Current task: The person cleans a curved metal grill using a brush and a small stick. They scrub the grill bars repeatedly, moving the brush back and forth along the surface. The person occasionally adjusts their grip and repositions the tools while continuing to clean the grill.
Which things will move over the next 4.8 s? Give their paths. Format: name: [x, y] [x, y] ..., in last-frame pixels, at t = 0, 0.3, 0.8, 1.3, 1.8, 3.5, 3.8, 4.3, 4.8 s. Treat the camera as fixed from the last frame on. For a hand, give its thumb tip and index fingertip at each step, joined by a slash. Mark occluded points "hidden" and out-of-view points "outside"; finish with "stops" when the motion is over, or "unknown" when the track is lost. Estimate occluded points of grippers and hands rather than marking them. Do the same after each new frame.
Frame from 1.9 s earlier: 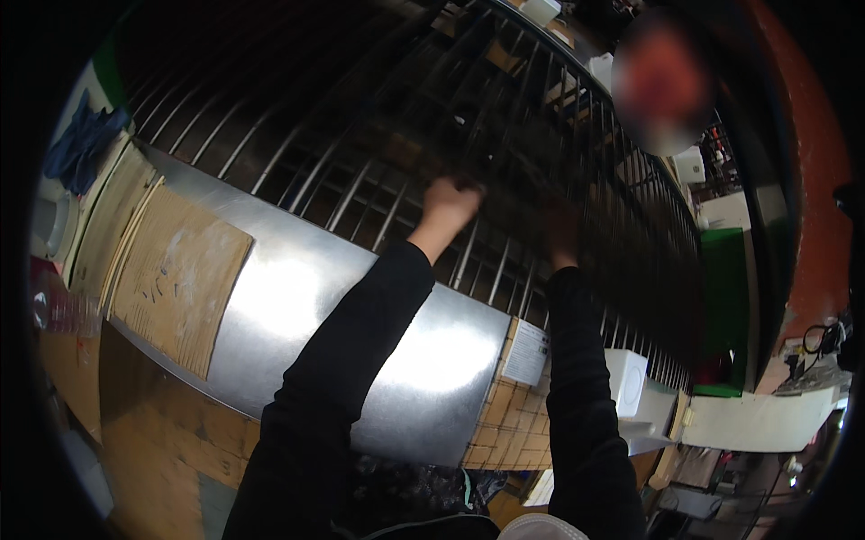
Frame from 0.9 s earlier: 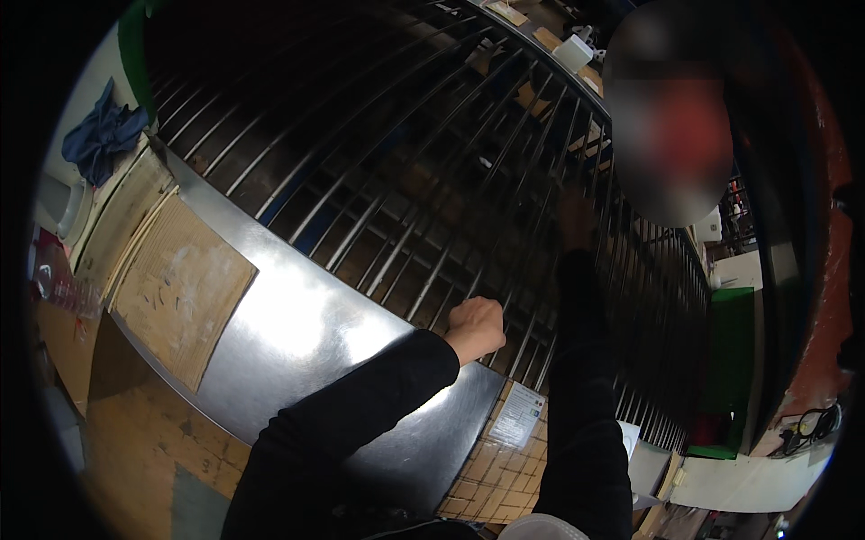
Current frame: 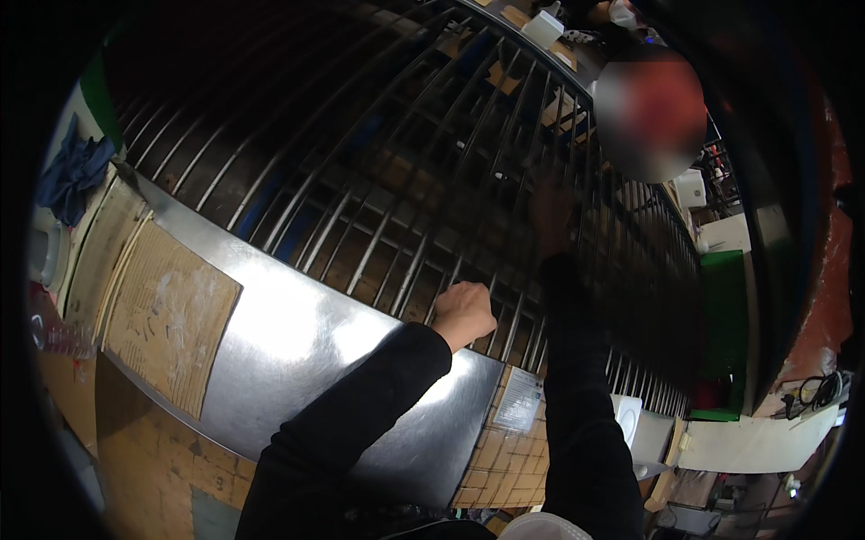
wooden stick with white swab tip: hidden [526, 236] [561, 256] [555, 257] [537, 277] [540, 344] [555, 284] [538, 304] [491, 342]
left hand: [477, 318]/[475, 312] [475, 315]/[474, 307] [514, 330]/[497, 323] [496, 340]/[490, 333] [490, 336]/[490, 331] [444, 211]/[442, 197] [447, 209]/[447, 196] [460, 224]/[452, 215] [475, 261]/[470, 216]
right hand: [537, 188]/[539, 184] [535, 245]/[535, 244] [563, 264]/[566, 265] [557, 263]/[558, 263] [538, 279]/[543, 273] [537, 341]/[540, 341] [545, 279]/[551, 277] [525, 311]/[534, 312] [488, 343]/[494, 339]

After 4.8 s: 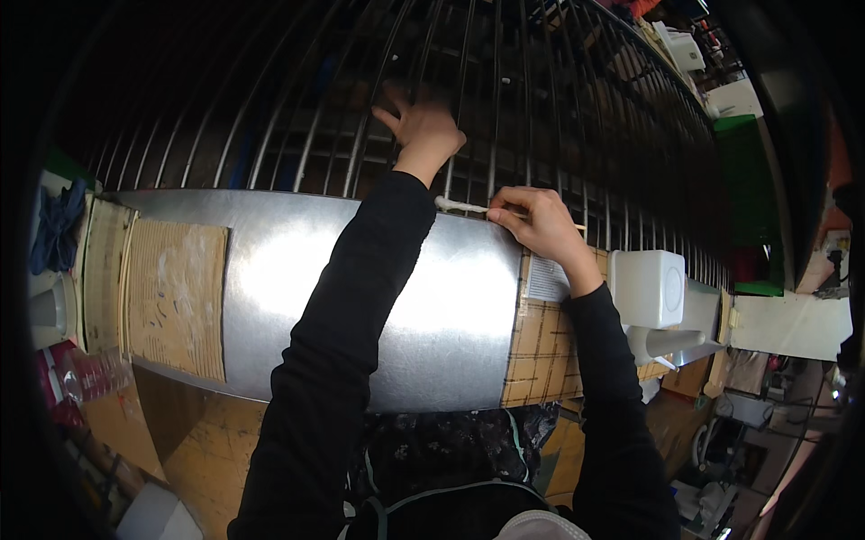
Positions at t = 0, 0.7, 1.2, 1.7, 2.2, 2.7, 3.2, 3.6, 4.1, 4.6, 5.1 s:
wooden stick with white swab tip: [495, 212] [483, 204] [479, 195] [481, 187] [460, 173] [463, 175] [462, 175] [460, 174] [507, 158] [575, 145] [584, 144]
left hand: [458, 135]/[439, 94] [453, 137]/[433, 113] [442, 134]/[435, 107] [449, 131]/[430, 109] [433, 104]/[415, 100] [445, 134]/[417, 94] [446, 132]/[418, 91] [442, 132]/[421, 93] [445, 134]/[412, 110] [440, 135]/[409, 107] [435, 117]/[414, 94]
right hand: [491, 213]/[499, 209] [471, 200]/[472, 198] [467, 190]/[468, 191] [471, 192]/[482, 194] [451, 194]/[451, 189] [452, 195]/[451, 190] [449, 188]/[454, 187] [455, 186]/[454, 192] [506, 182]/[498, 185] [567, 154]/[565, 160] [566, 140]/[571, 131]

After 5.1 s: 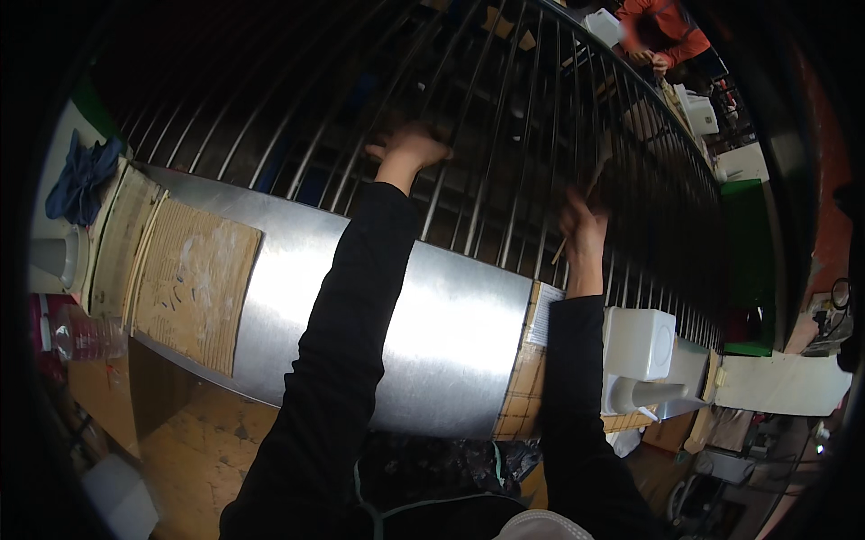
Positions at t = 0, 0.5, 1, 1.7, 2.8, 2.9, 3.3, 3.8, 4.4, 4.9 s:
wooden stick with white swab tip: [587, 196] [586, 198] [592, 205] [586, 213] [598, 212] [608, 209] [580, 230] hidden hidden hidden
left hand: [447, 152]/[431, 127] [441, 118]/[435, 113] [435, 114]/[430, 97] [476, 141]/[473, 124] [488, 182]/[480, 149] [494, 178]/[482, 146] [554, 258]/[540, 244] [549, 258]/[551, 256] stops
right hand: [569, 191]/[575, 182] [576, 191]/[576, 184] [601, 194]/[592, 194] [599, 194]/[586, 191] [602, 198]/[597, 192] [608, 203]/[603, 199] [570, 218]/[575, 212] [566, 163]/[570, 167] [569, 157]/[570, 158] [569, 163]/[570, 157]

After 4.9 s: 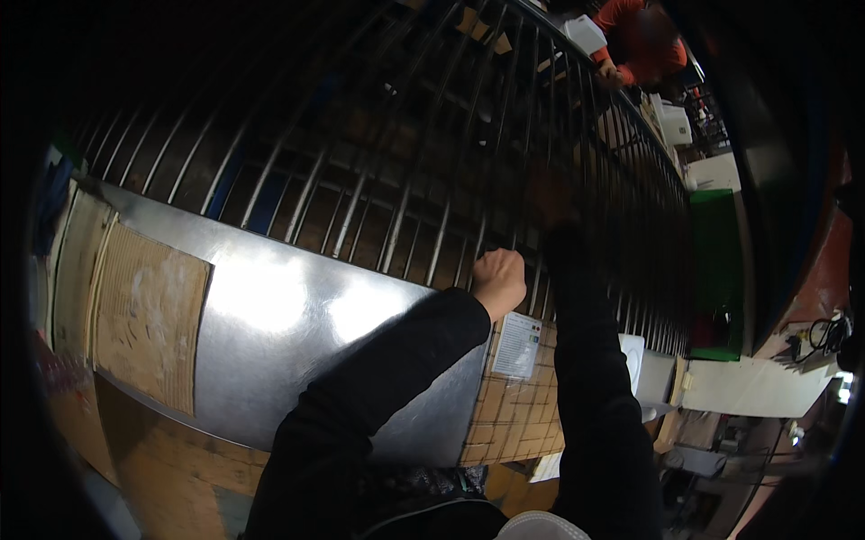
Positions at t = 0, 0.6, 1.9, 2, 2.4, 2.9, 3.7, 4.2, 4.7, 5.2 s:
wooden stick with white swab tip: hidden hidden hidden hidden hidden hidden [529, 185] [519, 144] [513, 226] [512, 222]
left hand: [505, 279]/[508, 278] [504, 271]/[503, 270] [504, 275]/[501, 268] [505, 275]/[501, 268] [498, 275]/[495, 269] [498, 259]/[496, 253] [497, 259]/[495, 252] [497, 258]/[493, 250] [492, 257]/[489, 248] [486, 260]/[486, 249]
right hand: [531, 170]/[532, 164] [531, 171]/[531, 169] [525, 183]/[525, 179] [524, 196]/[525, 189] [527, 164]/[528, 158] [550, 181]/[549, 178] [521, 180]/[522, 178] [523, 147]/[523, 144] [509, 229]/[511, 220] [510, 221]/[512, 211]

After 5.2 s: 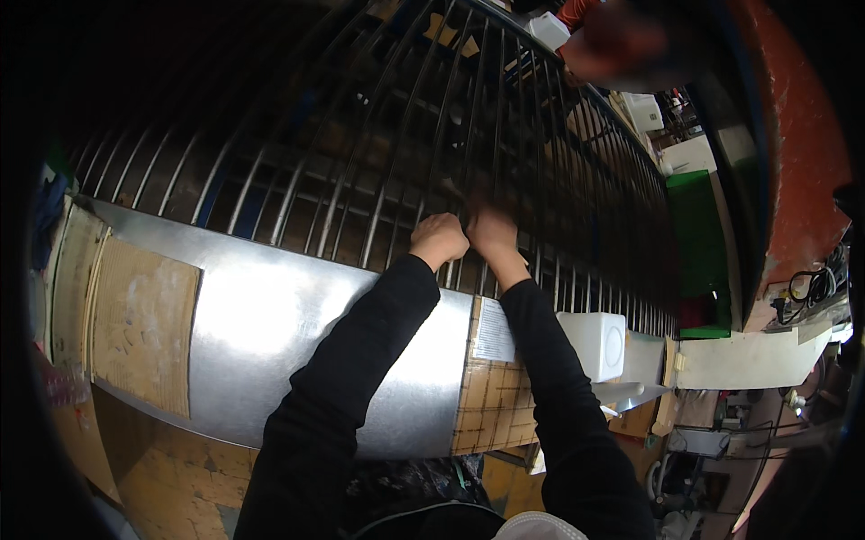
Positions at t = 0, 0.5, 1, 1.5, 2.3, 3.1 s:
wooden stick with white swab tip: [474, 209] [492, 164] [483, 201] [469, 209] [475, 210] [465, 207]
left hand: [447, 248]/[447, 238] [465, 246]/[440, 230] [377, 165]/[367, 163] [394, 170]/[386, 164] [401, 173]/[393, 168] [404, 174]/[395, 169]
right hand: [472, 208]/[473, 198] [477, 168]/[482, 164] [469, 204]/[475, 199] [450, 216]/[466, 226] [459, 209]/[467, 216] [446, 207]/[459, 213]

